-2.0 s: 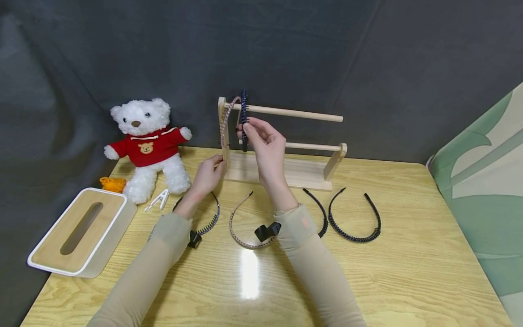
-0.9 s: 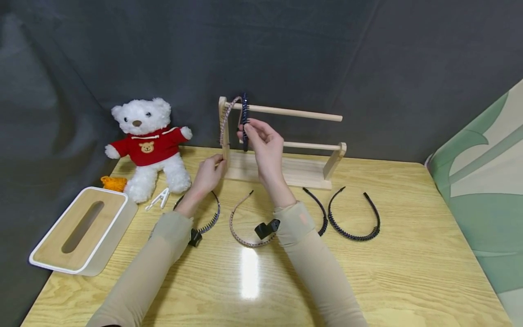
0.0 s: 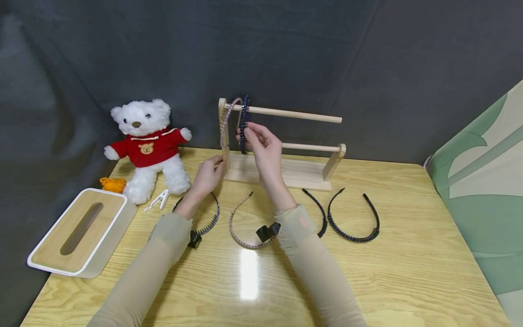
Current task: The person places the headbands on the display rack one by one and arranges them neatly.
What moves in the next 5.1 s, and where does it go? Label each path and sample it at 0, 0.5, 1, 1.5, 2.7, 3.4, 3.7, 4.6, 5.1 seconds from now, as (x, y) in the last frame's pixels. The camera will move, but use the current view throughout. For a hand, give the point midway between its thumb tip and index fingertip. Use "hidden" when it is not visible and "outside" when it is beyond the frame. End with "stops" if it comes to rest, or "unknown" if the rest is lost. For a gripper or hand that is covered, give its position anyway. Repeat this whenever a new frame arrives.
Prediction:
right hand: (252, 127) (253, 129) (253, 133) (238, 153) (214, 213) (207, 234) (208, 236) (209, 234) (207, 227)

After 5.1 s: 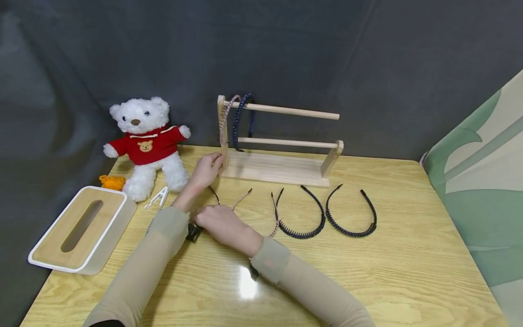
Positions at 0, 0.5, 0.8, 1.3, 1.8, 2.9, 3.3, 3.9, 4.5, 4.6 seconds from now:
sparkly blue rhinestone headband: (199, 227) (200, 227) (200, 227) (204, 225) (213, 224) (224, 209) (240, 189) (279, 155) (309, 137) (315, 137)
right hand: (206, 224) (209, 223) (213, 225) (218, 225) (227, 226) (243, 217) (258, 202) (291, 172) (317, 153) (321, 151)

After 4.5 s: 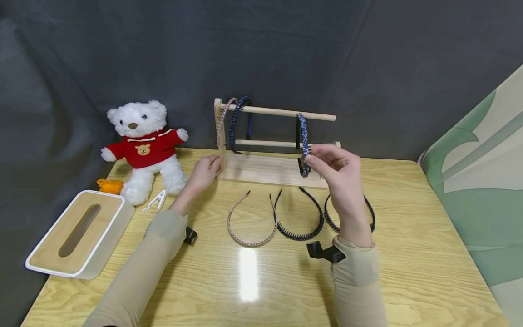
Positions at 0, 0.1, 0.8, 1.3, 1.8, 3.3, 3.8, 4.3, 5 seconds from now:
sparkly blue rhinestone headband: (305, 139) (310, 139) (342, 130) (351, 127) (338, 122) (301, 119) (288, 120) (269, 120) (256, 120)
right hand: (313, 154) (317, 153) (346, 141) (355, 136) (342, 129) (307, 120) (294, 121) (276, 121) (262, 118)

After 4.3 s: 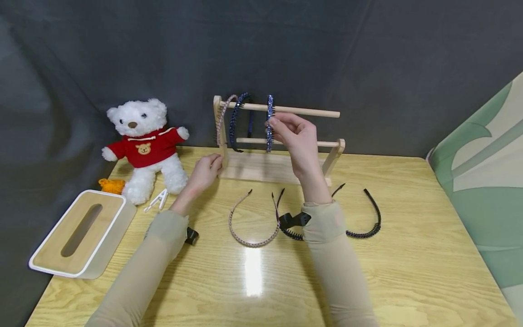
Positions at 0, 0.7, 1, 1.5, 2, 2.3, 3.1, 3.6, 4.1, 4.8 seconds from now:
sparkly blue rhinestone headband: (270, 118) (256, 118) stops
right hand: (277, 118) (262, 115) (262, 114) (261, 112) (263, 114) (266, 114) (275, 123) (275, 139) (270, 165) (263, 224)

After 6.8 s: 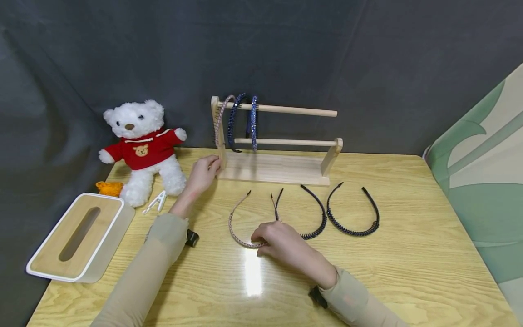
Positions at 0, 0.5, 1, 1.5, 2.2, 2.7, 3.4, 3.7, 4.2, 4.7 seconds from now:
pink beaded toothed headband: (253, 245) (252, 245) (248, 240) (247, 227) (254, 208) (263, 201) (274, 186) (281, 182) (292, 174) (306, 166)
right hand: (260, 249) (260, 248) (255, 240) (254, 230) (262, 213) (270, 205) (282, 194) (288, 188) (298, 180) (311, 170)

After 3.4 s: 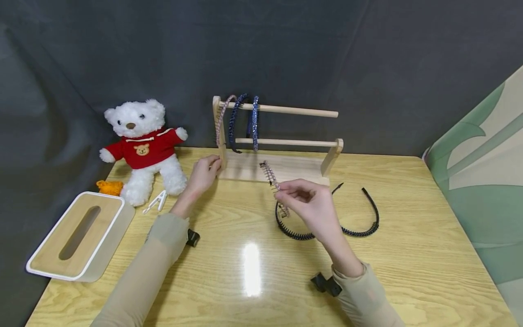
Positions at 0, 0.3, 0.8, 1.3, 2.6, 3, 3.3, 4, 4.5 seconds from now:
pink beaded toothed headband: (275, 186) (282, 182) (294, 174) (307, 166) (337, 150) (345, 141) (351, 136) (353, 127) (353, 124)
right hand: (283, 194) (289, 188) (299, 180) (312, 170) (340, 152) (348, 141) (355, 135) (357, 123) (359, 121)

